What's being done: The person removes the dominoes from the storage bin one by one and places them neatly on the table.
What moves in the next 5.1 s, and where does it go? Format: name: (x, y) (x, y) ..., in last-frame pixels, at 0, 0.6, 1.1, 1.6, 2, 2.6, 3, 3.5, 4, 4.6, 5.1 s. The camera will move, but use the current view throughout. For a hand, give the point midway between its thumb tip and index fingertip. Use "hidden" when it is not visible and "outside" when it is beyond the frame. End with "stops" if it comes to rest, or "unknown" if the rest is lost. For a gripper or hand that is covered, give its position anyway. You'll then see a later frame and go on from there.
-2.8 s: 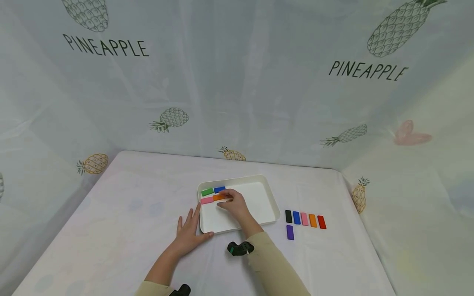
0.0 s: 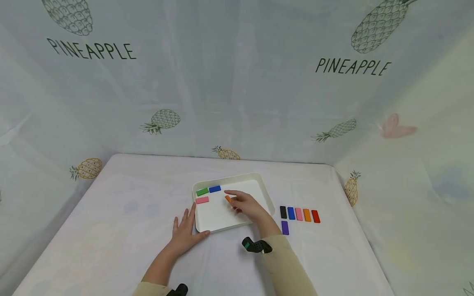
orange domino: (228, 199) (244, 204) (258, 210) (271, 214) (284, 219) (296, 223) (298, 227) (295, 227) stops
right hand: (227, 199) (245, 202) (259, 209) (274, 215) (287, 220) (302, 223) (303, 227) (300, 228) (299, 229) (296, 233) (295, 232)

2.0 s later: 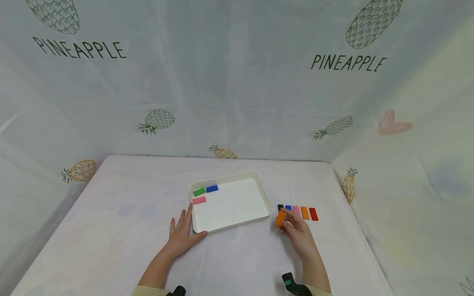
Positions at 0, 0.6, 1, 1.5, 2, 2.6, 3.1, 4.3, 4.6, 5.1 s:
orange domino: (281, 219) (294, 222) (295, 226) (292, 226) stops
right hand: (284, 219) (300, 222) (301, 226) (298, 227) (296, 228) (294, 232) (293, 231) (293, 230) (293, 229) (282, 223)

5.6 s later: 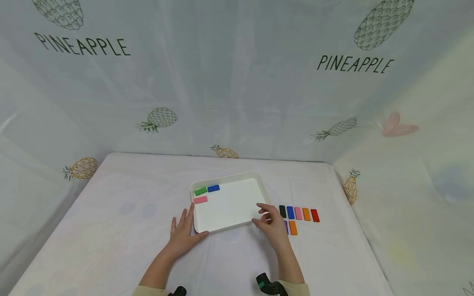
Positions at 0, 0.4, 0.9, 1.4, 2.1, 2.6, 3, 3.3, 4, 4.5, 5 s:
blue domino: (213, 188) (213, 188) (213, 188) (213, 188) (213, 188) (210, 191) (212, 193) (214, 195) (214, 201) (214, 206) hidden
right hand: (256, 215) (229, 213) (216, 202) (206, 198) (202, 197) (200, 196) (203, 199) stops

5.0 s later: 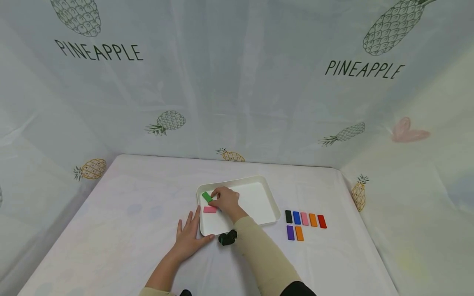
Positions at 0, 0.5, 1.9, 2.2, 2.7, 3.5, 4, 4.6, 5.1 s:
green domino: (207, 197) (206, 197) (228, 201) (236, 199) (256, 206) (280, 216) (297, 222) (313, 228) (313, 231)
right hand: (209, 203) (209, 203) (233, 203) (242, 201) (261, 205) (285, 213) (304, 221) (320, 228) (319, 232)

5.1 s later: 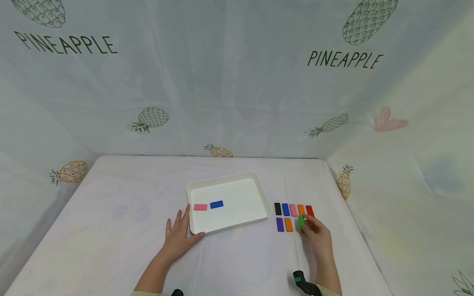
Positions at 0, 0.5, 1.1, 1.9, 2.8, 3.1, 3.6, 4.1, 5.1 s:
right hand: (307, 223) (302, 224) (300, 228) (300, 228) (299, 228) (299, 228) (297, 223) (274, 217) (229, 209)

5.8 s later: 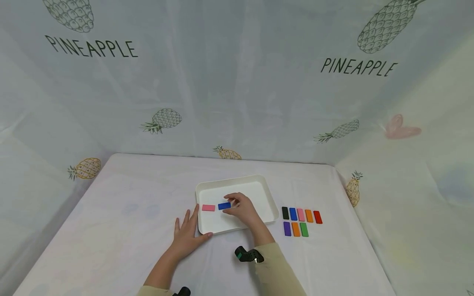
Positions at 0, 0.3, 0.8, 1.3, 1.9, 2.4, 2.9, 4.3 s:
blue domino: (224, 206) (224, 206) (224, 206) (224, 207) (224, 207) (227, 207) (232, 207) (274, 220)
right hand: (223, 207) (220, 208) (222, 209) (222, 210) (222, 211) (224, 211) (230, 209) (275, 223)

